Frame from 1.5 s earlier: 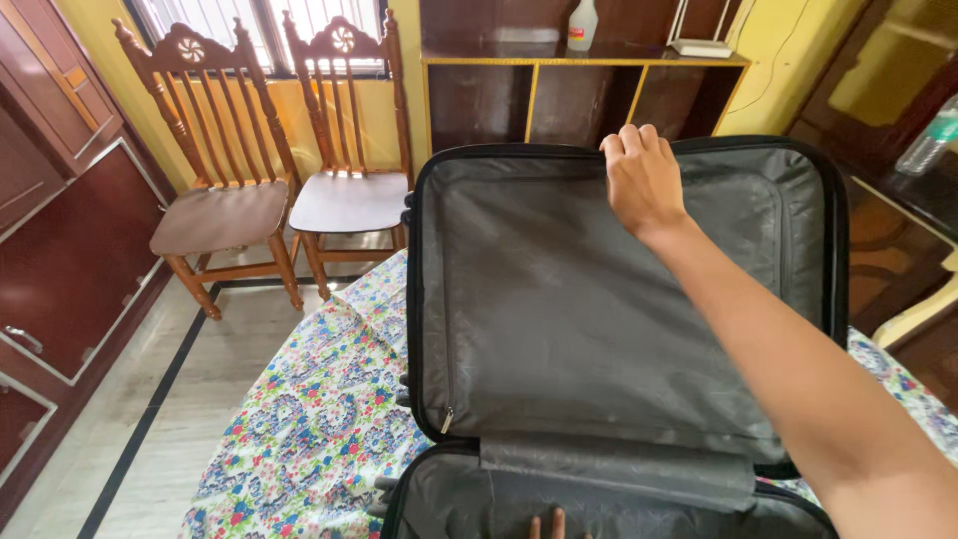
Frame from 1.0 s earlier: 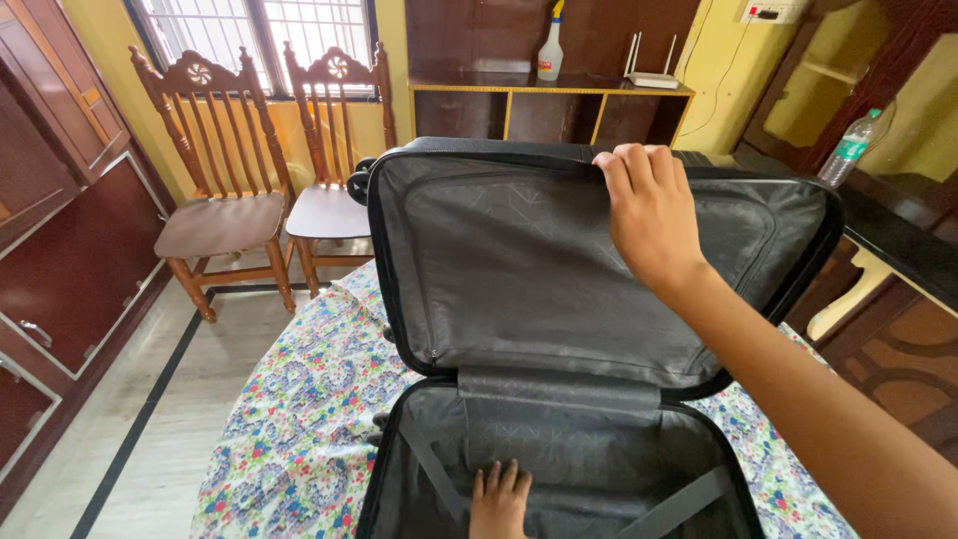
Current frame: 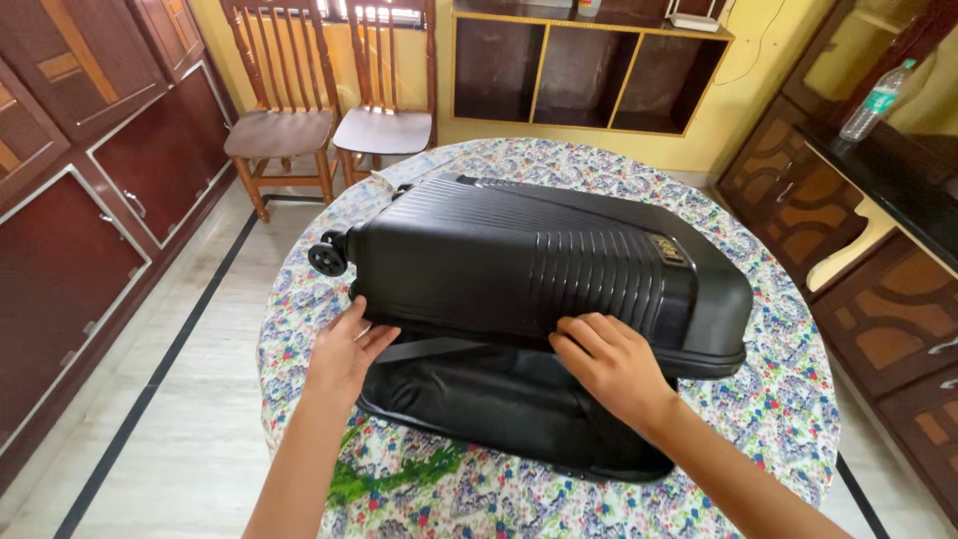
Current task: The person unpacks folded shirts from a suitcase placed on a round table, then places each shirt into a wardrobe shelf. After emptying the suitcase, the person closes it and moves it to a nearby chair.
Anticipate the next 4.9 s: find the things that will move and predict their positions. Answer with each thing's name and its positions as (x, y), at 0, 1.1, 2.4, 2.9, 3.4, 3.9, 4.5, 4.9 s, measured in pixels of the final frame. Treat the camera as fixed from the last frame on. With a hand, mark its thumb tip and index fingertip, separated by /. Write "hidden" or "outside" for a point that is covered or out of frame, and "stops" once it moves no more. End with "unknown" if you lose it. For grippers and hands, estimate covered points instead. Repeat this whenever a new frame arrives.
black hard-shell suitcase: (539, 314) (534, 331) (552, 263) (544, 257) (544, 264) (539, 256) (547, 262) (519, 235)
left hand: (361, 300)/(373, 303) (351, 388)/(346, 391) (425, 290)/(418, 299) (399, 259)/(396, 268) (378, 303)/(374, 321) (419, 280)/(398, 262) (400, 243)/(399, 259) (434, 205)/(444, 205)
right hand: (567, 355)/(555, 336) (599, 477)/(619, 496) (707, 306)/(696, 321) (695, 296)/(696, 319) (598, 278)/(644, 259) (568, 265)/(619, 244) (542, 250)/(579, 229) (495, 217)/(531, 195)

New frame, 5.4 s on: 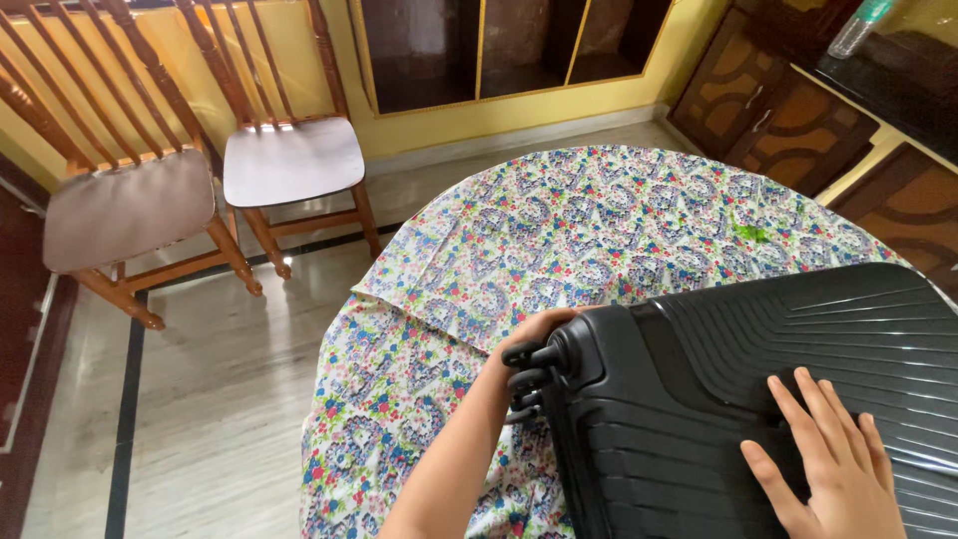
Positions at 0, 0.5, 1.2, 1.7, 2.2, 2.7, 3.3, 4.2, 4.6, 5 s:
black hard-shell suitcase: (763, 434) (767, 439) (790, 460) (787, 463) (806, 490) (842, 520) (860, 528) (858, 514) outside outside
left hand: (575, 316)/(601, 312) (579, 313)/(585, 303) (534, 335)/(537, 327) (527, 394)/(527, 388) (539, 483)/(540, 475) (531, 483)/(538, 462) (534, 520)/(546, 497) outside outside outside
right hand: (751, 450)/(781, 383) (593, 437)/(623, 337) (573, 375)/(559, 328) (585, 359)/(564, 325) (564, 372)/(552, 320) outside outside outside outside outside

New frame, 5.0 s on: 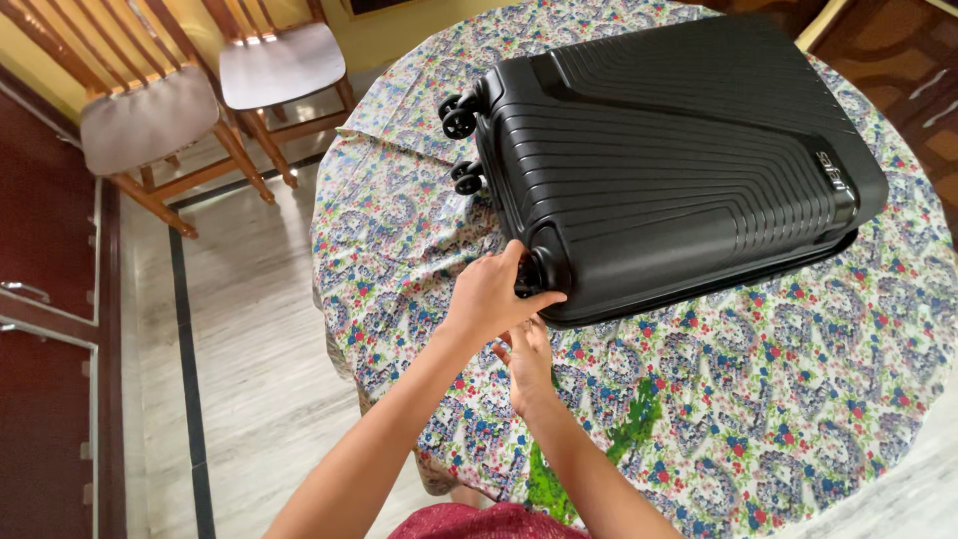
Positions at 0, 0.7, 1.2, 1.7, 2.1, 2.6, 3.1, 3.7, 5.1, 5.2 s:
black hard-shell suitcase: (674, 168) (668, 165) (678, 170) (684, 168) (685, 166) (699, 167) (707, 169) (668, 165) (683, 165) (673, 166)
left hand: (562, 300)/(517, 265) (569, 281)/(527, 247) (564, 295)/(522, 254) (549, 296)/(506, 266) (607, 304)/(582, 239) (625, 325)/(621, 271) (724, 279)/(727, 218) (776, 258)/(789, 159) (806, 235)/(865, 136) (805, 236)/(864, 137)
right hand: (514, 314)/(514, 306) (577, 341)/(581, 356) (673, 322)/(676, 339) (706, 311)/(704, 328) (717, 316)/(713, 314) (769, 342)/(753, 341) (874, 278)/(858, 256) (849, 248)/(838, 200) (801, 268)/(806, 281) (831, 257)/(831, 269)

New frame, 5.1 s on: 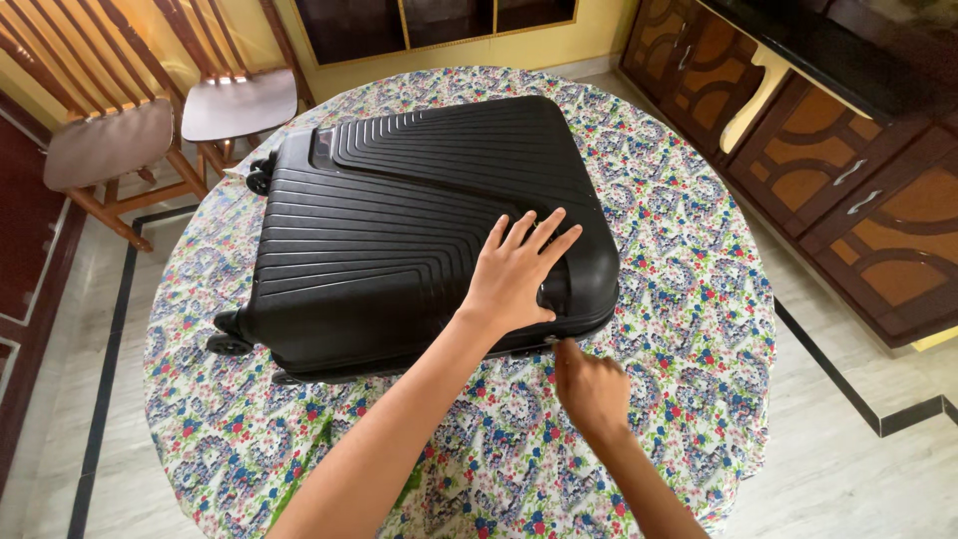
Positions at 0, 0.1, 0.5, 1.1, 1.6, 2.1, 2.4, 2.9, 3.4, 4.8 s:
black hard-shell suitcase: (431, 237) (431, 236) (432, 241) (431, 247) (415, 259) (430, 255) (433, 254) (425, 269) stops
left hand: (547, 317)/(578, 227) (547, 317)/(577, 228) (545, 325)/(564, 248) (411, 341)/(440, 296) (523, 367)/(509, 317) (595, 326)/(585, 263) (594, 331)/(589, 272) (587, 342)/(582, 284) (590, 334)/(579, 298) (596, 342)/(591, 293)
right hand: (557, 348)/(566, 362) (597, 341)/(605, 352) (624, 306)/(622, 301) (622, 333)/(617, 326) (600, 387)/(593, 377) (612, 355)/(606, 349) (601, 273)/(598, 271) (575, 188)/(576, 188) (531, 171)/(530, 161) (570, 152)/(547, 169)

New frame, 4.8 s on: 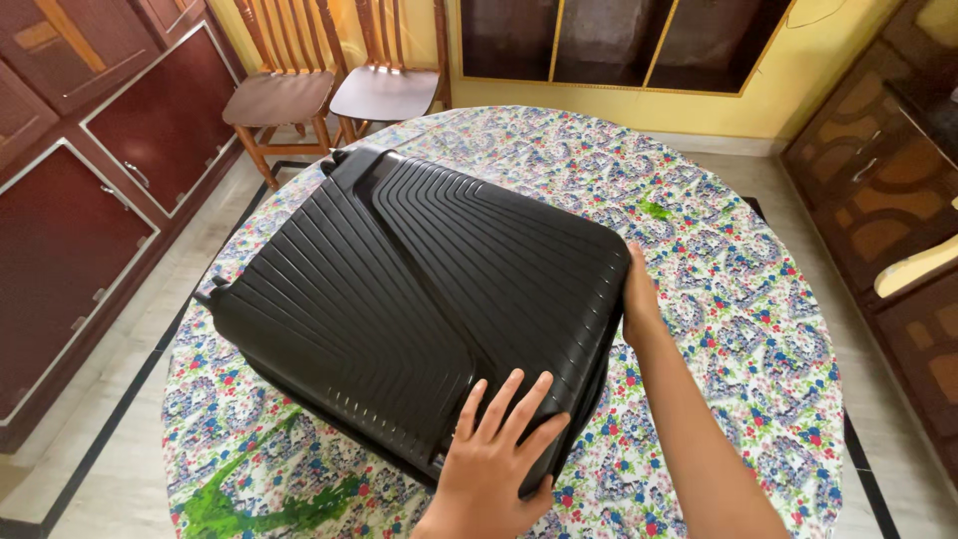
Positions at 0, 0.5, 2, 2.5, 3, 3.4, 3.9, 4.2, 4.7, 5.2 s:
black hard-shell suitcase: (427, 311) (406, 319) (436, 313) (458, 313) (449, 310) (438, 270) (419, 252) (421, 245) (412, 247) (409, 271)
left hand: (546, 479)/(562, 421) (457, 436)/(457, 373) (297, 271)/(278, 263) (308, 243)/(312, 251) (293, 238)/(314, 261) (289, 252)/(299, 264) (333, 328)/(346, 311) (344, 332)/(357, 318) (329, 324)/(349, 314) (310, 318)/(337, 313)
right hand: (636, 245)/(610, 253) (533, 343)/(612, 317) (603, 438)/(577, 431) (624, 452)/(611, 444) (642, 432)/(623, 431) (657, 260)/(645, 287) (555, 117)/(582, 131) (528, 88)/(561, 107) (495, 85)/(535, 107) (468, 120)/(535, 171)

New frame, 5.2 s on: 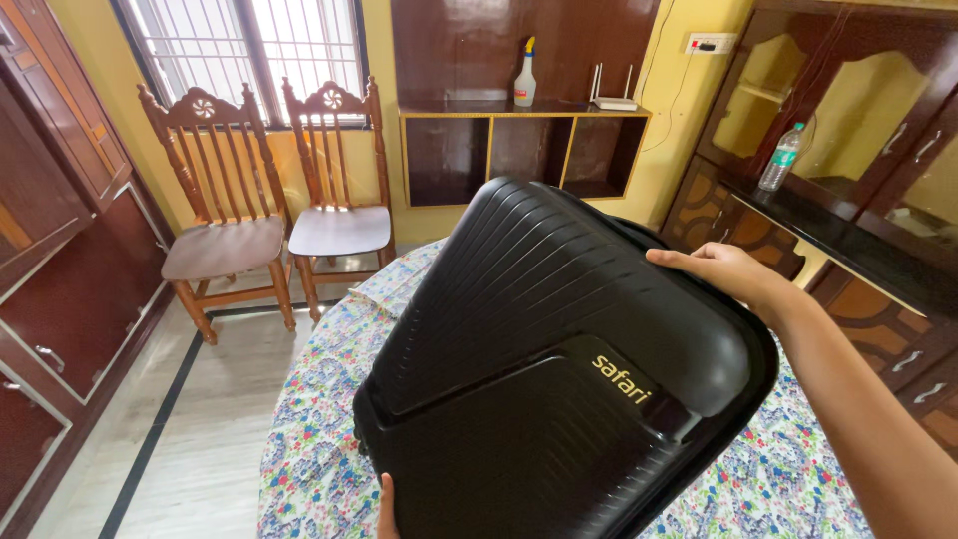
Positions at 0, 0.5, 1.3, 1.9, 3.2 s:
black hard-shell suitcase: (561, 382) (564, 403) (437, 447) (266, 512) outside
left hand: (430, 460)/(438, 449) (379, 464)/(401, 456) (196, 509)/(225, 505) outside outside
right hand: (653, 257)/(676, 282) (689, 314)/(679, 335) (630, 390)/(608, 392) (491, 426)/(473, 430) (223, 329)/(231, 341)

